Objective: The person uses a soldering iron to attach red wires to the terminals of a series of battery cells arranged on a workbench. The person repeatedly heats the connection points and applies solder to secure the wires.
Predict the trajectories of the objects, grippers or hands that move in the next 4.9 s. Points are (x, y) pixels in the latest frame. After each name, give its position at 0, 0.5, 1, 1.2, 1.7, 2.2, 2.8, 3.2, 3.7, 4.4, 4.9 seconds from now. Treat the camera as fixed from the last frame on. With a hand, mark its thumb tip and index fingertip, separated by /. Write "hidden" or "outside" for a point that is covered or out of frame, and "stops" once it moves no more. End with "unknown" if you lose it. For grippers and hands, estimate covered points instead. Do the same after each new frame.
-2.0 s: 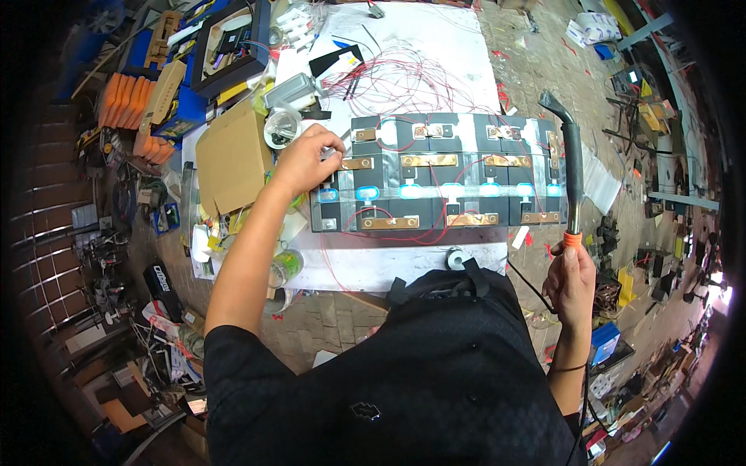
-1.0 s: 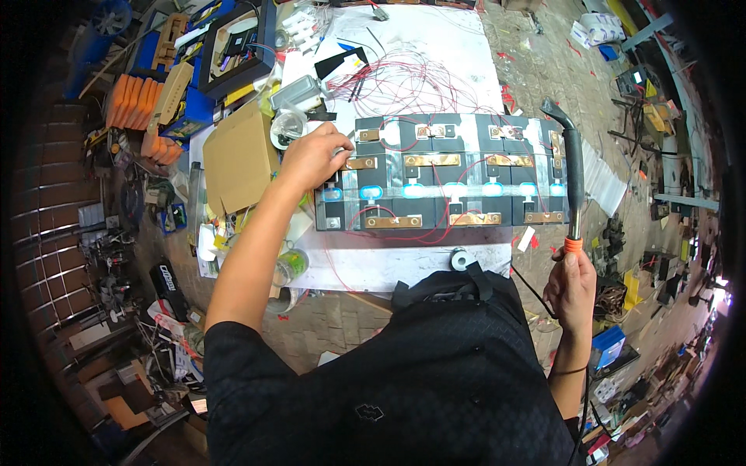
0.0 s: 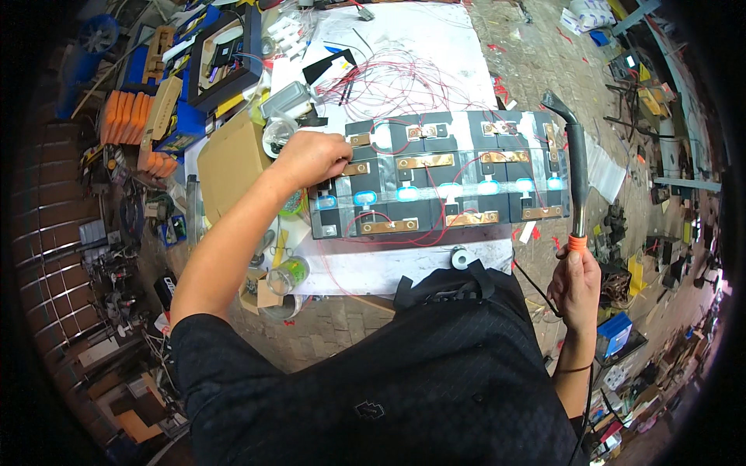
soldering iron with orange handle: (578, 181) (577, 178) (609, 187) (633, 189) (637, 172) (586, 168) (525, 116) (504, 112) (508, 109) hidden hidden
thin red wire: (323, 245) (325, 249) (330, 251) (334, 258) (372, 226) (349, 228) (293, 230) hidden hidden (292, 248) (327, 378)
left hand: (341, 161)/(341, 159) (347, 165)/(338, 168) (344, 159)/(327, 167) (339, 160)/(321, 168) (291, 193)/(284, 188) (261, 224)/(256, 217) (222, 249)/(210, 246) (250, 256)/(232, 251) (268, 249)/(254, 245) (209, 237)/(201, 233) (245, 409)/(232, 407)
right hand: (575, 250)/(561, 254) (573, 248)/(560, 253) (594, 251)/(580, 255) (614, 249)/(603, 249) (621, 189)/(620, 195) (592, 188)/(594, 188) (538, 132)/(539, 130) (518, 121)/(519, 117) (531, 157)/(527, 145) (611, 220)/(605, 211) (600, 273)/(594, 260)

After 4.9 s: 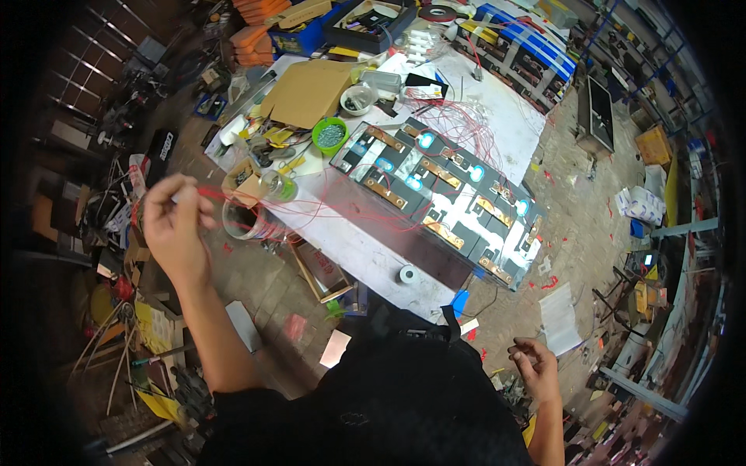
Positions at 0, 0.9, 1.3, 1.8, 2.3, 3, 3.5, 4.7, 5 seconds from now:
metal scissors: hidden hidden hidden (306, 141) (373, 193) (415, 205) (422, 176) (435, 130) (434, 131)
thin red wire: (280, 207) (351, 247) (357, 255) (357, 255) (357, 255) (356, 233) (355, 234) (354, 240) (354, 242)
left hand: (193, 189)/(185, 179) (326, 191)/(325, 190) (314, 156)/(313, 156) (300, 147)/(297, 147) (358, 162)/(357, 169) (399, 173)/(401, 181) (408, 156)/(413, 164) unknown
right hand: (515, 355)/(516, 343) (497, 352)/(498, 342) (481, 368)/(486, 362) (475, 336)/(479, 328) (425, 248)/(430, 227) (431, 226)/(434, 209) (440, 211)/(447, 184) (467, 132)/(447, 116) (464, 131)/(445, 117)

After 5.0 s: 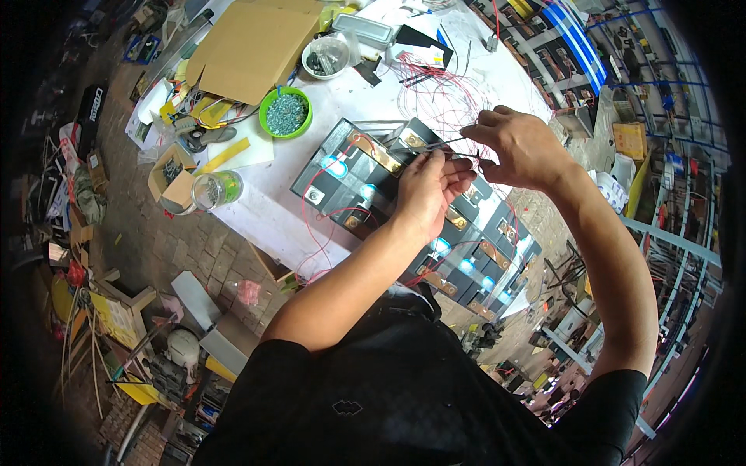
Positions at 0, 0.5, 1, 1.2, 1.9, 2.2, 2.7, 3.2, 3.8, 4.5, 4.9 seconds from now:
metal scissors: (449, 147) (447, 148) (453, 194) (437, 197) (413, 200) (411, 199) (412, 198) (414, 197) (369, 248) (451, 312) (487, 310)
thin red wire: (317, 242) (318, 245) (315, 244) (315, 243) (311, 227) (310, 227) (310, 226) (314, 228) (338, 269) (314, 241) (296, 223)
left hand: (439, 150)/(455, 153) (437, 150)/(453, 154) (450, 180)/(460, 189) (442, 194)/(448, 206) (414, 187)/(421, 202) (413, 187)/(421, 200) (411, 188)/(419, 203) (412, 190)/(420, 204) (339, 171)/(357, 183) (254, 237)/(257, 241) (267, 264)/(262, 276)
right hand: (493, 163)/(471, 133) (492, 164)/(469, 137) (486, 219)/(488, 190) (451, 248)/(472, 226) (402, 236)/(439, 235) (400, 235)/(436, 236) (401, 234)/(434, 238) (403, 238)/(435, 236) (386, 311)/(410, 281) (444, 365)/(463, 342) (466, 345)/(482, 338)

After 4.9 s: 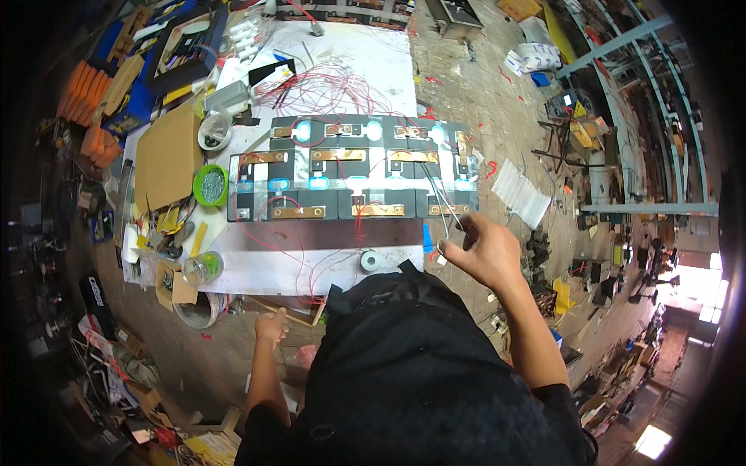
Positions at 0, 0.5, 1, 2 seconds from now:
metal scissors: (442, 203) (422, 176) (411, 174) (414, 175)
left hand: (283, 309)/(285, 322) (296, 290)/(294, 307) stops
right hand: (446, 245)/(466, 231) (420, 208)/(445, 205) (408, 203)/(435, 208) (408, 205)/(432, 207)

